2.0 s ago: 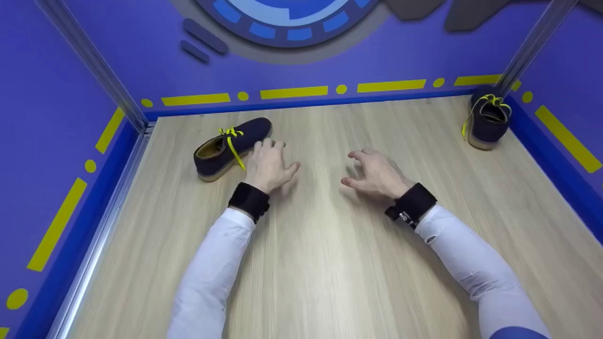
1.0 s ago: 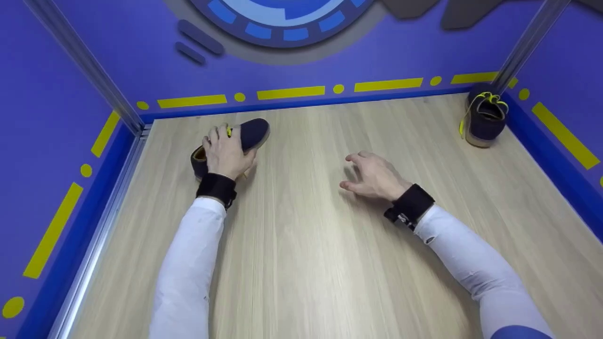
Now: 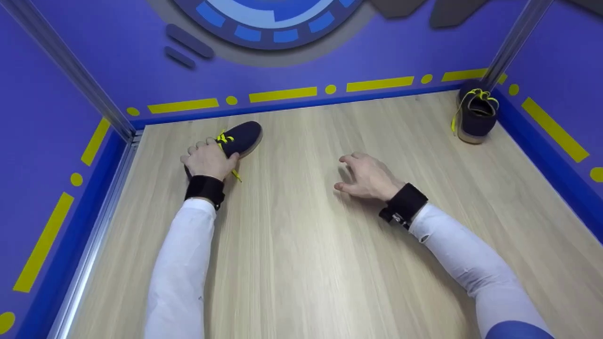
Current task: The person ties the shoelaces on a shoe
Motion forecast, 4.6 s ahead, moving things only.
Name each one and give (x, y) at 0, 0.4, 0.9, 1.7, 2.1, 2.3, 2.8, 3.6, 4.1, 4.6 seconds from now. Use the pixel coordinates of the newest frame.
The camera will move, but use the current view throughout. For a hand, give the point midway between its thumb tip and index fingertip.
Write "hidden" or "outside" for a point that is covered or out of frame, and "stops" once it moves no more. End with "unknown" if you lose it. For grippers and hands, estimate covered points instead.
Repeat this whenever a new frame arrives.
navy shoe with yellow laces: (224, 151) (226, 151) (230, 151) (240, 154) (249, 156) (254, 157) (269, 159) (284, 163) (294, 165) (302, 174)
yellow shoelace: (224, 138) (226, 141) (229, 142) (239, 143) (247, 145) (252, 145) (267, 148) (282, 148) (290, 151) (300, 159)
left hand: (228, 153) (229, 157) (233, 157) (245, 156) (251, 158) (257, 156) (272, 160) (287, 161) (292, 171) (300, 182)
right hand: (341, 177) (339, 177) (338, 179) (333, 181) (329, 178) (329, 178) (326, 178) (312, 173) (310, 173) (317, 181)

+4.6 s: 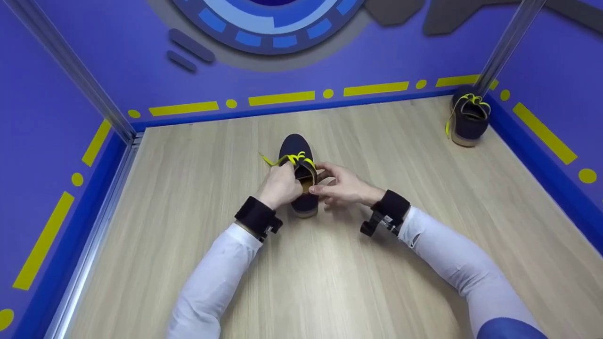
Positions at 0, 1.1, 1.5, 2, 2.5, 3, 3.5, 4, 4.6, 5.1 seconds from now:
navy shoe with yellow laces: (300, 174) (310, 200) stops
yellow shoelace: (298, 159) (311, 183) (309, 185) (311, 186) (312, 188) (311, 182) (311, 179) (311, 178) (315, 150) (308, 148)
left hand: (297, 182) (307, 207) (300, 200) (303, 188) (302, 188) (305, 174) (310, 167) (315, 168) (321, 177) (322, 182)
right hand: (315, 182) (324, 200) (332, 200) (331, 199) (325, 196) (326, 172) (323, 166) (319, 165) (312, 164) (305, 161)

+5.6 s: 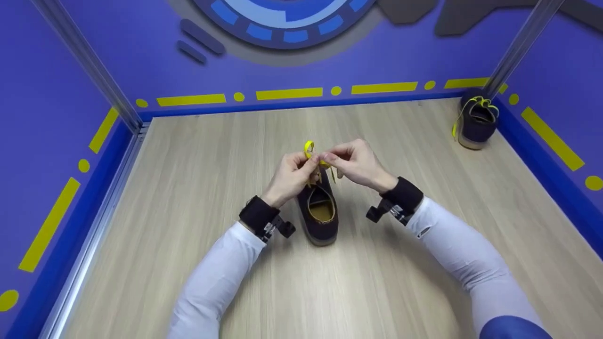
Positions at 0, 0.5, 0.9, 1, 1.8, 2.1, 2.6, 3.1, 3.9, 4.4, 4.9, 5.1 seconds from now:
yellow shoelace: (312, 155) (315, 166) (311, 167) (310, 168) (311, 167) (312, 166) (313, 167) (315, 165) (323, 171) (315, 174) (313, 185) (313, 188)
left hand: (323, 167) (322, 162) (319, 159) (319, 158) (320, 158) (320, 158) (318, 157) (316, 158) (322, 176) (299, 184) (267, 201) (265, 208)
right hand: (324, 161) (325, 179) (320, 179) (321, 179) (323, 176) (318, 173) (317, 163) (326, 156) (337, 145) (343, 150) (369, 183) (372, 192)

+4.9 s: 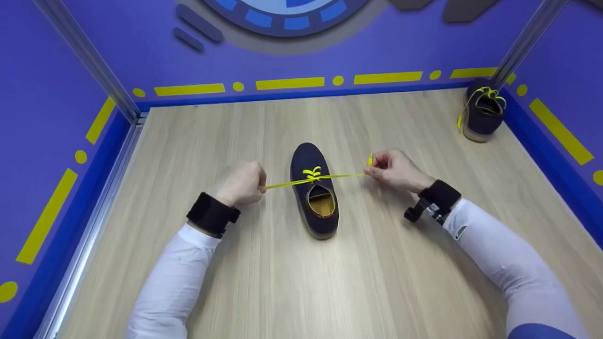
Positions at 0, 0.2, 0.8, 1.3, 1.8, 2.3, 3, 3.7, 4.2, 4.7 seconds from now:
left hand: (266, 194) (265, 201) (293, 193) (307, 193) (309, 198) (316, 182) stops
right hand: (371, 176) (374, 185) (353, 177) (339, 191) (338, 192) (339, 195) (341, 188) (335, 183) (329, 172) (316, 174)

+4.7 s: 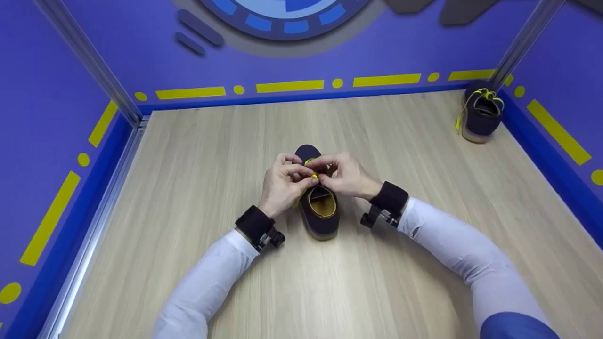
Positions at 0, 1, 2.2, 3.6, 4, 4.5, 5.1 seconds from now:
yellow shoelace: (315, 175) (315, 177) (311, 175) (336, 192) (333, 193) (319, 179) (319, 180)
left hand: (319, 181) (320, 180) (317, 177) (343, 195) (333, 184) (320, 177) (320, 178)

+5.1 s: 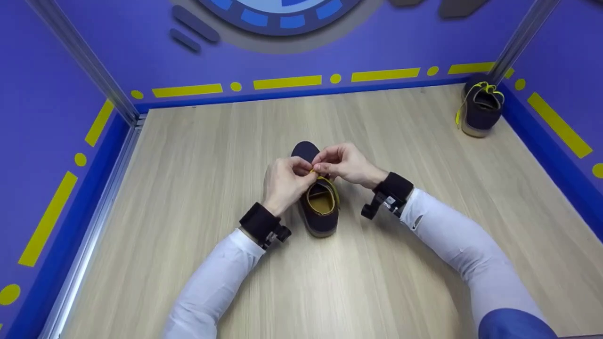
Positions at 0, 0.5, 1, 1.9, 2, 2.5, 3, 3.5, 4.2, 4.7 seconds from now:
left hand: (319, 175) (320, 173) (317, 172) (317, 174) (317, 174) (317, 176) (316, 179) (316, 176) (313, 181) (302, 188)
right hand: (317, 171) (320, 174) (315, 176) (320, 175) (320, 176) (321, 176) (322, 175) (319, 177) (323, 175) (330, 181)

